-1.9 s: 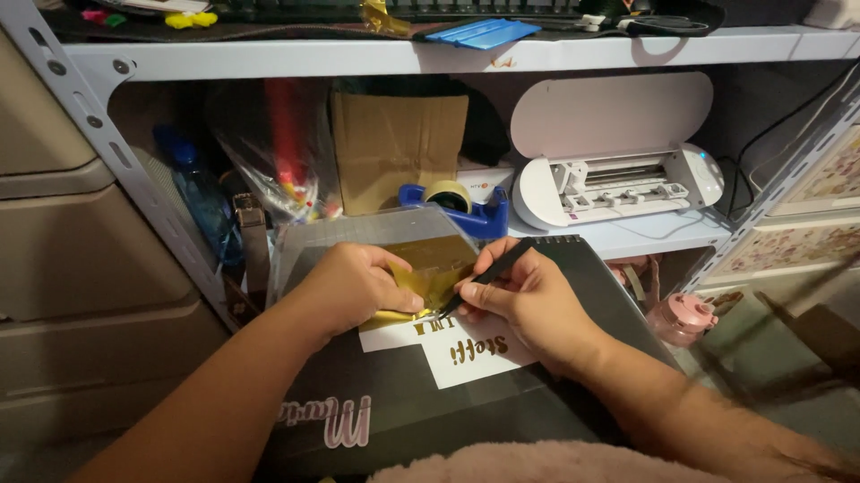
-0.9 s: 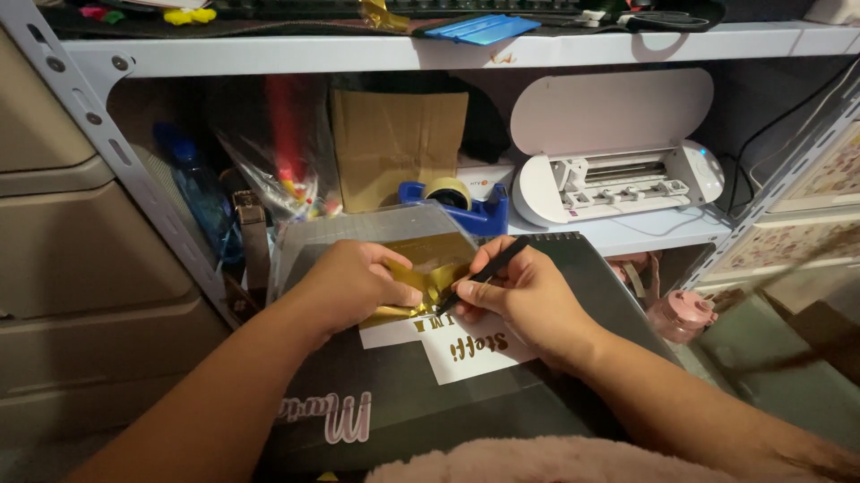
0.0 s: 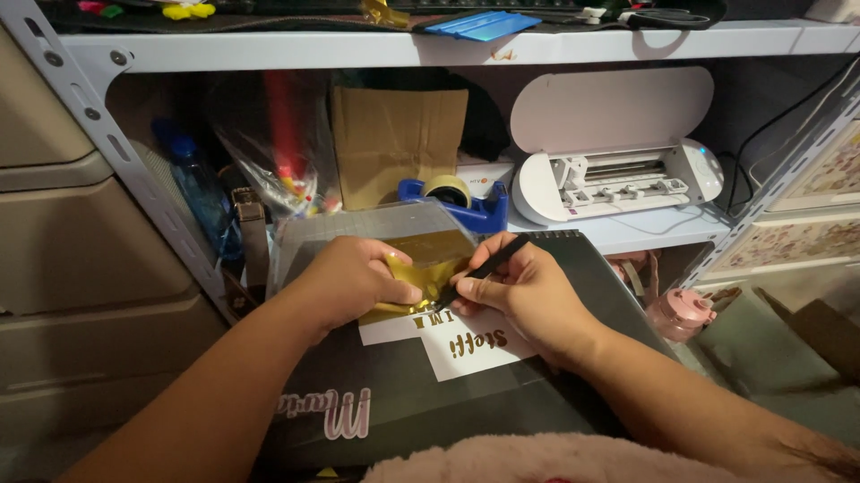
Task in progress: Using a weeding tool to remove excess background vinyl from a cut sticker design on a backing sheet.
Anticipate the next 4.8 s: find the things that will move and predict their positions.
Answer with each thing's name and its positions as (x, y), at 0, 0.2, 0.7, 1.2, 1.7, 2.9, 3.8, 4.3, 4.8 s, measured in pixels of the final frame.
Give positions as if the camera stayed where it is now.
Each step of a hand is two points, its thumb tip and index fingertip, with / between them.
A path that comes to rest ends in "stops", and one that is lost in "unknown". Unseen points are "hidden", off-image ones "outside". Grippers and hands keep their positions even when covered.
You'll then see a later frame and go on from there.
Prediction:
black weeding tweezers: (484, 270) (485, 270) (483, 270) (483, 269) (482, 268) (484, 266) (493, 267) (485, 272) (534, 254)
left hand: (412, 300)/(411, 269) (417, 299)/(410, 269) (416, 300)/(409, 267) (419, 298)/(411, 265) (421, 293)/(412, 263) (419, 288)/(412, 260) (416, 288)/(413, 258) (410, 282)/(410, 258) (414, 289)/(420, 274)
right hand: (456, 289)/(470, 270) (457, 287)/(471, 270) (456, 287)/(470, 271) (455, 286)/(469, 271) (456, 285)/(470, 271) (457, 282)/(472, 268) (463, 282)/(480, 267) (462, 284)/(483, 269) (535, 271)/(551, 256)

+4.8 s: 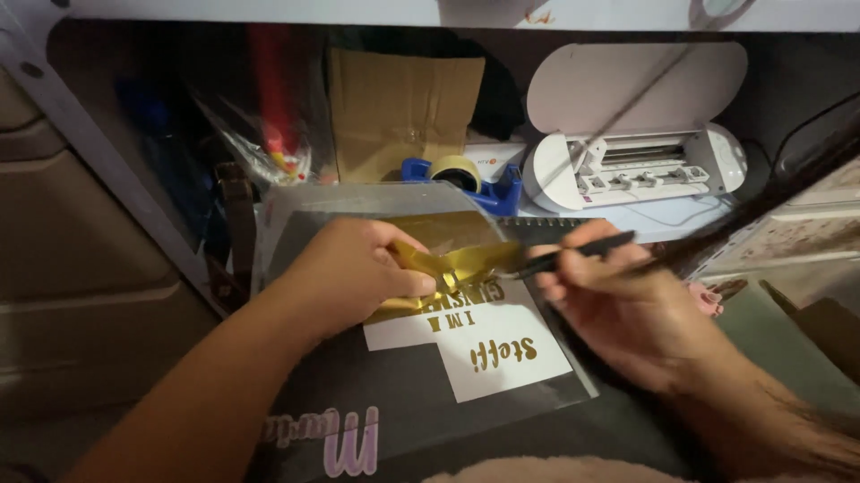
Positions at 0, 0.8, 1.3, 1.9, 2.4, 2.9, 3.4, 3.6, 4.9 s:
black weeding tweezers: (571, 255) hidden hidden (841, 168) (559, 239) (548, 247) (571, 240) (563, 232) (522, 258)
left hand: (431, 292)/(435, 272) (432, 281)/(426, 262) (430, 279)/(418, 258) (423, 277)/(424, 239) (423, 279)/(426, 251) (419, 282)/(424, 223) (432, 277)/(444, 267) (439, 300)/(442, 276) (412, 297)/(435, 260)
right hand: (571, 274)/(591, 259) (666, 301)/(650, 300) unknown

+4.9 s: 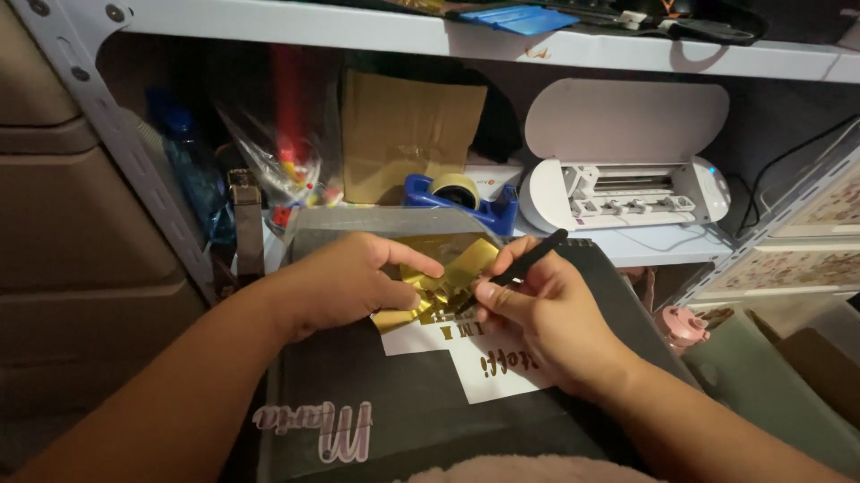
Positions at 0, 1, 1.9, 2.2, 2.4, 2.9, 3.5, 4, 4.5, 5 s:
black weeding tweezers: (513, 271) (510, 283) (524, 346) (539, 346) (520, 328) (508, 328) (503, 331) (501, 335) stops
left hand: (409, 301)/(432, 270) (409, 299)/(430, 270) (414, 300)/(446, 274) (420, 298)/(444, 270) (423, 297)/(444, 266) (422, 298)/(442, 265) (419, 296)/(445, 263) stops
right hand: (475, 288)/(488, 272) (465, 299)/(484, 288) (462, 342)/(499, 345) (477, 335)/(508, 350) (470, 317)/(498, 327) (466, 322)/(479, 329) (465, 321)/(478, 329) (464, 326)/(481, 335) (468, 329)/(480, 338) (467, 332)/(480, 336)

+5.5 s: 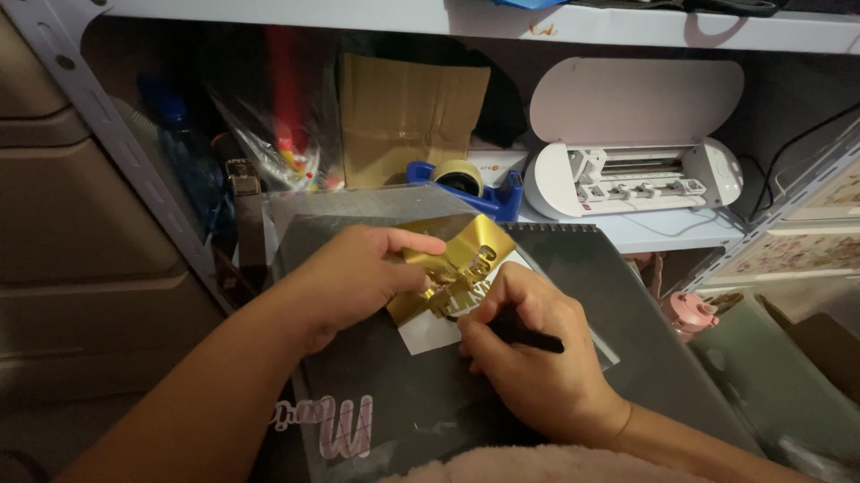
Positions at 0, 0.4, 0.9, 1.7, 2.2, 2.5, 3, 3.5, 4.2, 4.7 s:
left hand: (420, 282)/(448, 249) (422, 280)/(448, 235) (419, 278)/(440, 231) (421, 264)/(434, 267) (415, 291)/(435, 256) (415, 286)/(435, 255) (415, 286)/(434, 246) (414, 273)/(425, 271) (434, 326)/(430, 310) (433, 343)/(431, 319)

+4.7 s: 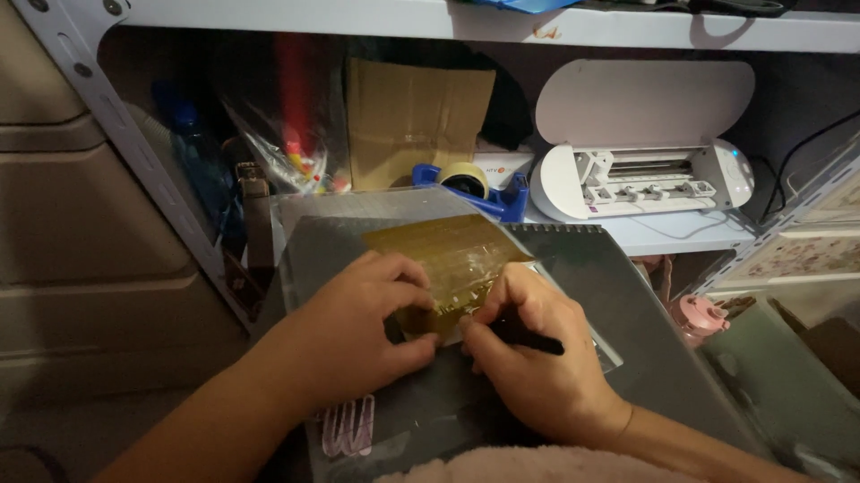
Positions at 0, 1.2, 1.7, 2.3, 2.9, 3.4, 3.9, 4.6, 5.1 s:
black weeding tweezers: (511, 334) (526, 344) (521, 343) stops
left hand: (435, 343)/(434, 319) (432, 317)/(427, 317) (431, 322)/(429, 318) (435, 334)/(437, 305) (423, 306)/(419, 322) (418, 298)/(421, 316) (417, 295)/(419, 315) (439, 339)/(432, 326) (429, 312)/(425, 326)
right hand: (483, 326)/(494, 333) (483, 336)/(508, 347) (477, 335)/(499, 343) (473, 337)/(490, 347) (471, 338)/(490, 349) (473, 337)/(489, 343) (477, 345)/(491, 344) (471, 335)/(495, 349) (467, 335)/(493, 347)

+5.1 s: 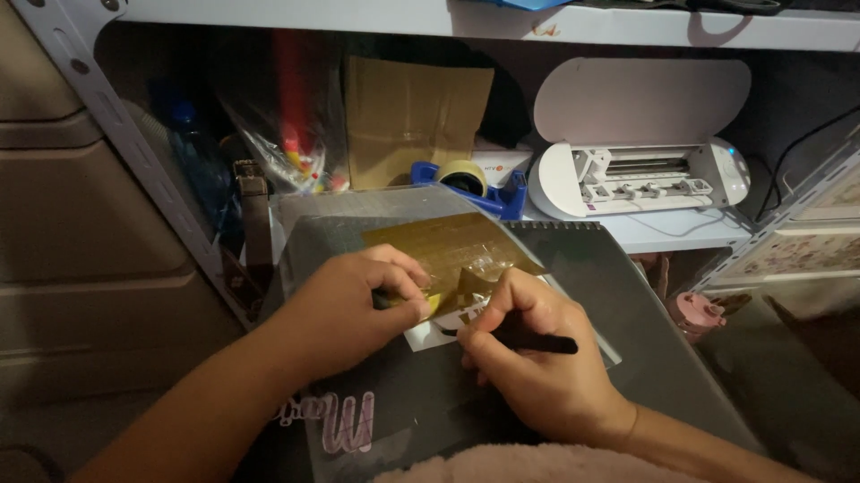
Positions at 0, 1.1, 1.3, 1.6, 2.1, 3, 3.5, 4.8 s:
left hand: (426, 307)/(422, 321) (420, 301)/(422, 310) (417, 300)/(421, 312) (414, 300)/(423, 311) (420, 302)/(426, 312) (424, 304)/(425, 315) (418, 302)/(421, 320) (405, 276)/(413, 288)

